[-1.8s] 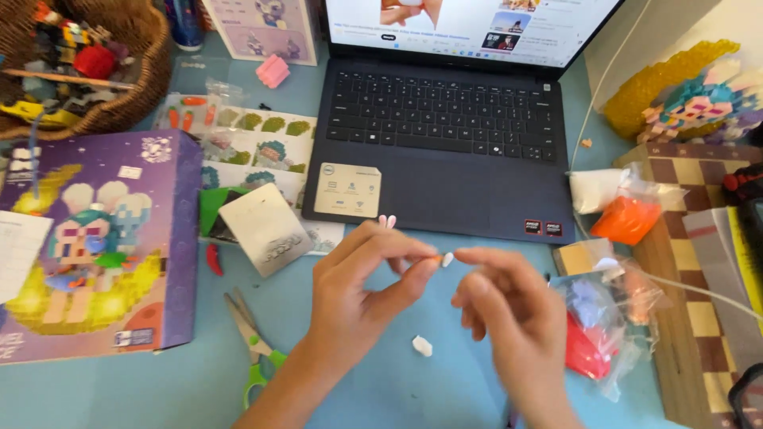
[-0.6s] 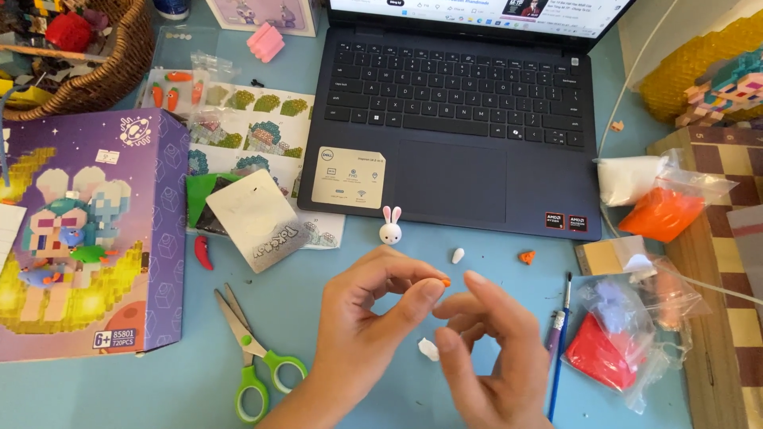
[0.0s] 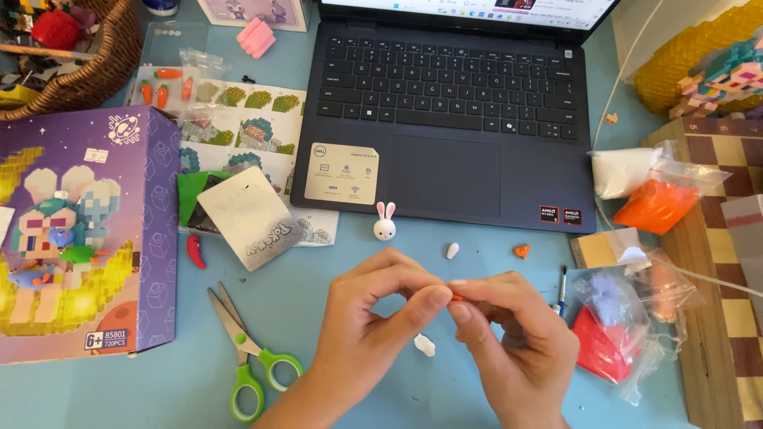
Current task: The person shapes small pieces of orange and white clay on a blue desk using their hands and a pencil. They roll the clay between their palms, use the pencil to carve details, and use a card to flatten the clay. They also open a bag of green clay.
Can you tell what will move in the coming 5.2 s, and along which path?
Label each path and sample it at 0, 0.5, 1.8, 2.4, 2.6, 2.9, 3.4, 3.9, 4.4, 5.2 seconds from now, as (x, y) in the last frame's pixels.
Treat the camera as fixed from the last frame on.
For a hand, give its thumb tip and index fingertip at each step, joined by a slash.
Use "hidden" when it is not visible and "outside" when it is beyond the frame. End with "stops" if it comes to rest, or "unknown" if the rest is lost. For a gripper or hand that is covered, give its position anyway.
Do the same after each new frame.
small orange clay piece: (454, 296) (452, 285) (438, 278) hidden hidden hidden (461, 299) (460, 308) (447, 300) (441, 291)
left hand: (445, 291)/(451, 301) (438, 288)/(449, 289) (429, 273)/(451, 284) (434, 277)/(452, 278) (435, 280)/(451, 281) (446, 291)/(455, 298) (455, 314)/(449, 280) (447, 300)/(457, 296) (444, 296)/(443, 289) (437, 296)/(443, 284)
right hand: (458, 306)/(458, 292) (452, 315)/(467, 284) (441, 315)/(464, 277) (442, 321)/(456, 286) (443, 319)/(474, 271) (455, 304)/(456, 285) (471, 304)/(465, 297) (467, 313)/(462, 307) (456, 337)/(468, 299) (445, 341)/(485, 289)

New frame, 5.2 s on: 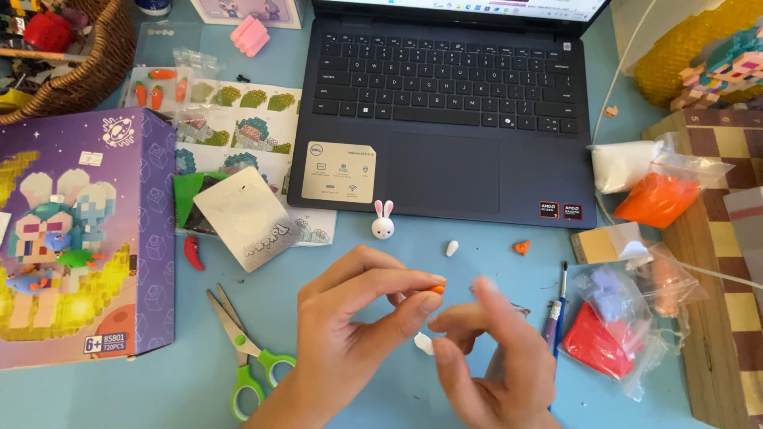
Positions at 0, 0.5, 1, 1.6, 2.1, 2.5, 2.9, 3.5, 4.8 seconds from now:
small orange clay piece: (438, 290) (436, 284) (454, 299) (467, 305) (459, 314) (393, 249) (347, 203) hidden hidden
left hand: (433, 294)/(439, 282) (432, 289)/(439, 283) (443, 298)/(451, 302) (432, 295)/(451, 300) (448, 300)/(458, 301) (370, 235)/(385, 234) (334, 202)/(360, 209) (476, 322)/(475, 325) (492, 284)/(505, 259)
right hand: (443, 340)/(482, 287) (435, 342)/(477, 285) (468, 320)/(471, 279) (478, 307)/(464, 302) (467, 313)/(455, 308) (477, 292)/(451, 291) (468, 281)/(439, 288) (571, 251)/(562, 247) (492, 277)/(487, 270)

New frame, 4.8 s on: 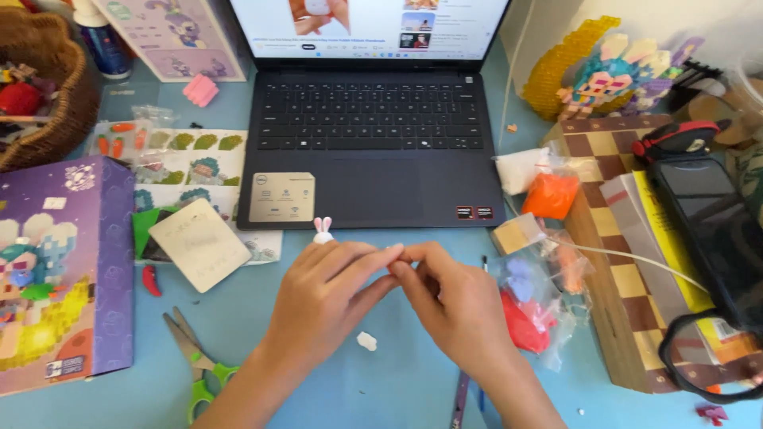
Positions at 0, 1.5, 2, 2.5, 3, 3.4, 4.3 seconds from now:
tiny orange clay bit: hidden hidden (469, 209) (423, 264) (371, 326) (325, 382) outside
left hand: (397, 273)/(400, 248) (417, 250)/(430, 252) (417, 247)/(438, 244) (421, 246)/(437, 228) (262, 312)/(277, 294) (285, 403)/(287, 387) outside
right hand: (403, 269)/(401, 265) (439, 260)/(442, 273) (482, 222)/(469, 210) (487, 219)/(485, 228) (424, 255)/(410, 267) (331, 384)/(334, 382) (363, 428)/(337, 407)

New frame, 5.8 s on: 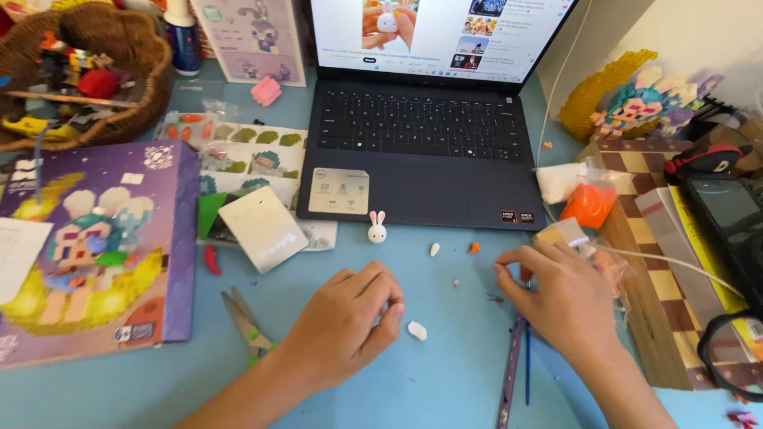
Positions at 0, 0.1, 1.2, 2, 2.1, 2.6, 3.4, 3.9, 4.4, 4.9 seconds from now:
tiny orange clay bit: hidden hidden hidden (410, 267) (412, 277) (409, 283) (364, 292) hidden hidden hidden
left hand: (396, 304)/(391, 314) (394, 296)/(389, 308) (405, 273)/(399, 280) (404, 265)/(426, 287) (406, 270)/(425, 297) (339, 235)/(400, 238) (308, 223)/(390, 196) (296, 230)/(390, 194) (288, 230)/(375, 187) (291, 229)/(378, 188)
right hand: (503, 266)/(503, 269) (490, 257)/(493, 257) (465, 271)/(462, 264) (419, 289)/(419, 266) (415, 284)/(416, 271) (413, 294)/(415, 285) (393, 347)/(374, 289) (392, 381)/(373, 303) (384, 372)/(371, 291) (373, 376)/(361, 296)

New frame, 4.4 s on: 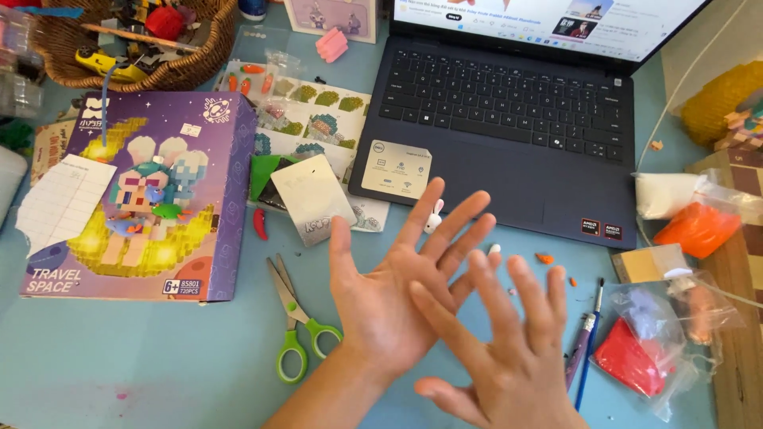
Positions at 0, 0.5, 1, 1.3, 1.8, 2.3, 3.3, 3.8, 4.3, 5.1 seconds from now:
tiny orange clay bit: hidden hidden hidden (410, 300) hidden hidden (430, 322) (430, 320) (430, 318) hidden
left hand: (337, 216)/(441, 180) (340, 215)/(444, 182) (343, 213)/(447, 184) (335, 211)/(434, 179) (340, 212)/(445, 185) (347, 216)/(457, 191) (388, 219)/(498, 222) (409, 225)/(515, 247) (362, 226)/(464, 206) (314, 237)/(415, 184)
right hand: (421, 396)/(418, 299) (408, 397)/(407, 302) (413, 394)/(411, 300) (449, 392)/(437, 292) (426, 384)/(416, 304) (427, 386)/(416, 304) (449, 318)/(440, 307) (447, 329)/(445, 325) (445, 340)/(448, 313) (405, 386)/(416, 320)

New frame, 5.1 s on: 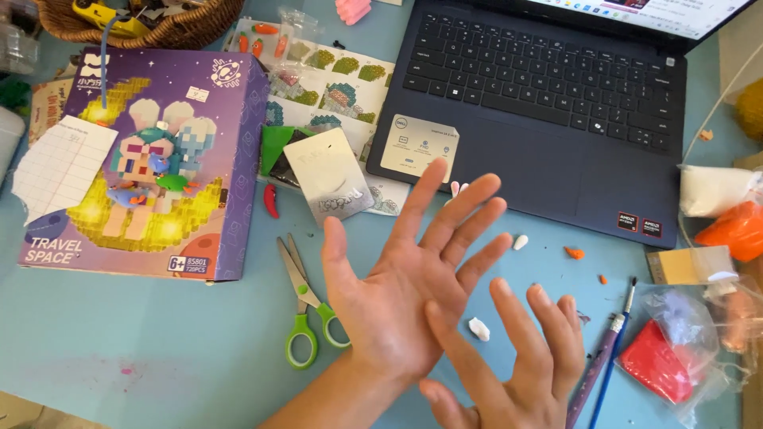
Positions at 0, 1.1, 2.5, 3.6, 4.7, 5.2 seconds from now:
tiny orange clay bit: hidden (420, 289) (437, 299) (439, 310) (428, 307) (444, 320)
left hand: (332, 219)/(446, 164) (329, 205)/(441, 159) (364, 197)/(484, 173) (368, 226)/(471, 187) (364, 202)/(468, 179) (390, 213)/(502, 198)
right hand: (426, 384)/(437, 312) (447, 379)/(447, 287) (469, 320)/(467, 300) (450, 315)/(453, 307) (468, 317)/(468, 301) (452, 314)/(455, 316)

